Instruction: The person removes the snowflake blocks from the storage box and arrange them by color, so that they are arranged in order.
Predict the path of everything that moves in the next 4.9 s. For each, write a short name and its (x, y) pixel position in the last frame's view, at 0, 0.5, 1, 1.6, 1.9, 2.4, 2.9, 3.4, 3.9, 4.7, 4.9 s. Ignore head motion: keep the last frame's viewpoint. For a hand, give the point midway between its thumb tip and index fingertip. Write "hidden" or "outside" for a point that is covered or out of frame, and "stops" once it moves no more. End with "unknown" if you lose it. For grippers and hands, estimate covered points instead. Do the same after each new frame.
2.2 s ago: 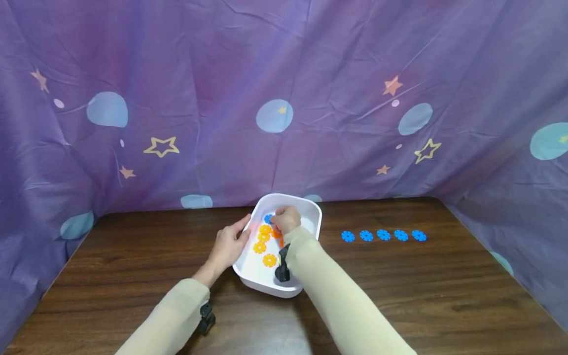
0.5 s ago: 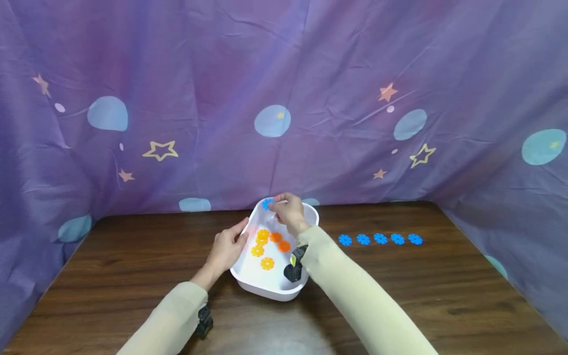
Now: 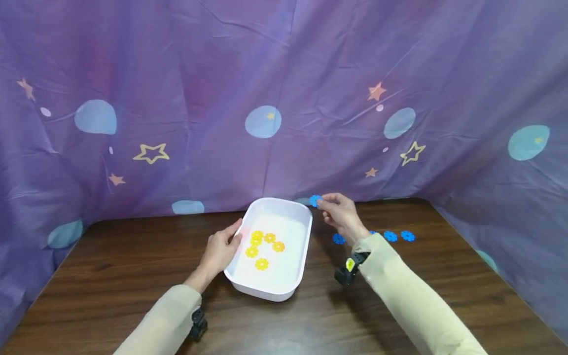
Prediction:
blue snowflake block: (315, 201) (394, 220) (424, 234) stops
right hand: (327, 200) (402, 218) (430, 234) (433, 237) (433, 236) (433, 236) (398, 219) (302, 225) (271, 251) (272, 259) (272, 259)

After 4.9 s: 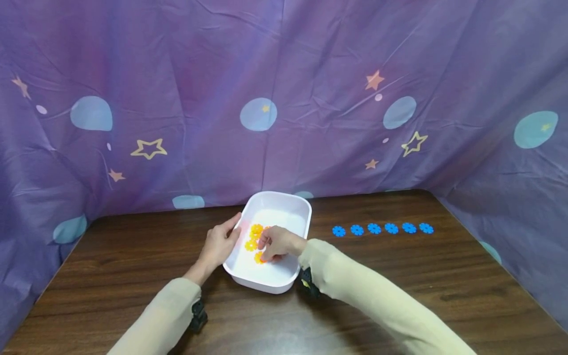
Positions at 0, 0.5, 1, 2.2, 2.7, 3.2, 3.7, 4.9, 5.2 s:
orange snowflake block: (261, 257) (260, 257) (257, 259) (341, 246) (344, 247) (345, 248) hidden hidden (346, 248)
right hand: (271, 253) (270, 255) (267, 252) (350, 240) (352, 243) (353, 242) (310, 223) (288, 233) (288, 235)

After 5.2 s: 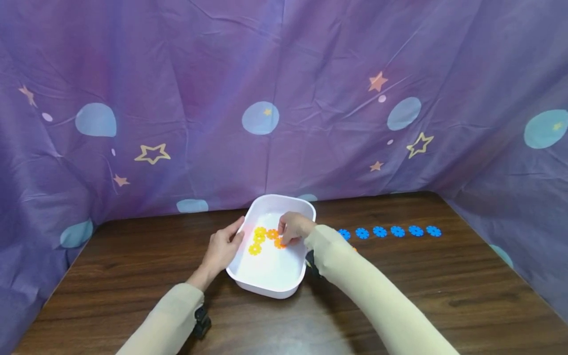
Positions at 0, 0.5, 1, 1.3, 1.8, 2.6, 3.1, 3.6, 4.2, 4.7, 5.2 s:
orange snowflake block: (280, 243) (277, 245) (271, 251) (267, 254) (263, 240) (363, 242) (368, 250) stops
right hand: (292, 238) (288, 242) (283, 247) (278, 249) (278, 236) (370, 238) (376, 247) (377, 248) (346, 224) (291, 196) (280, 218)

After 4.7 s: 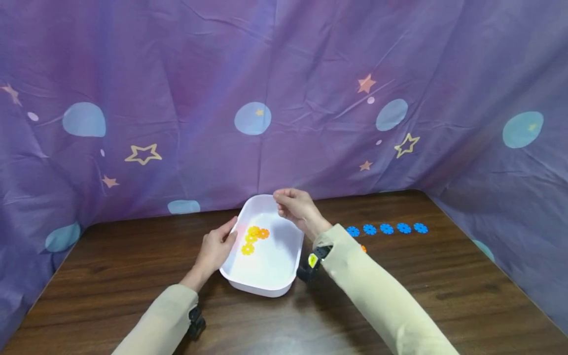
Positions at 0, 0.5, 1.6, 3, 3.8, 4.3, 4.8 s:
orange snowflake block: (264, 234) (264, 234) (262, 234) (314, 215) (375, 246) stops
right hand: (283, 196) (272, 218) (274, 233) (326, 214) (383, 243) (384, 245) (372, 228)

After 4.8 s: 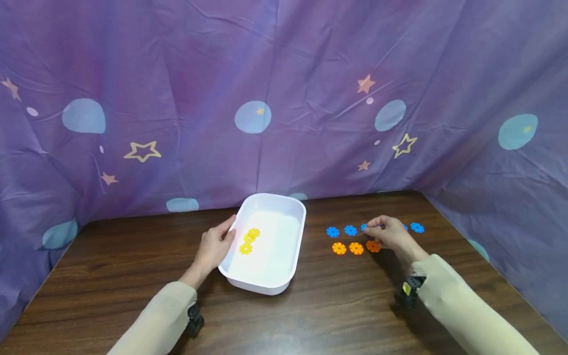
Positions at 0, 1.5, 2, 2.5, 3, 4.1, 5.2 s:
orange snowflake block: (254, 233) (253, 233) (253, 233) (253, 232) (251, 216) (387, 239) (391, 245)
right hand: (369, 227) (266, 228) (266, 233) (265, 231) (264, 215) (394, 237) (395, 238)

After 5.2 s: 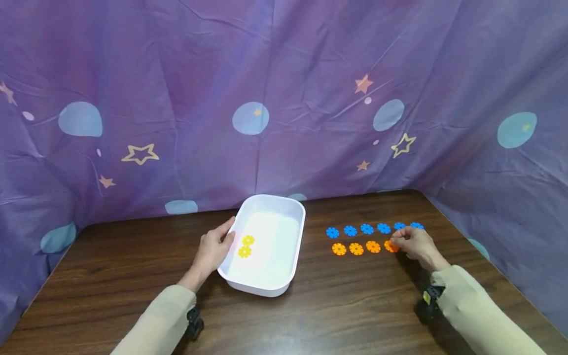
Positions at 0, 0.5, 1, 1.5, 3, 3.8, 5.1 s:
orange snowflake block: (248, 241) (248, 241) (248, 241) (248, 241) (249, 241) (249, 243) (354, 219)
right hand: (395, 238) (322, 224) (273, 226) (263, 234) (262, 240) (263, 239) (363, 217)

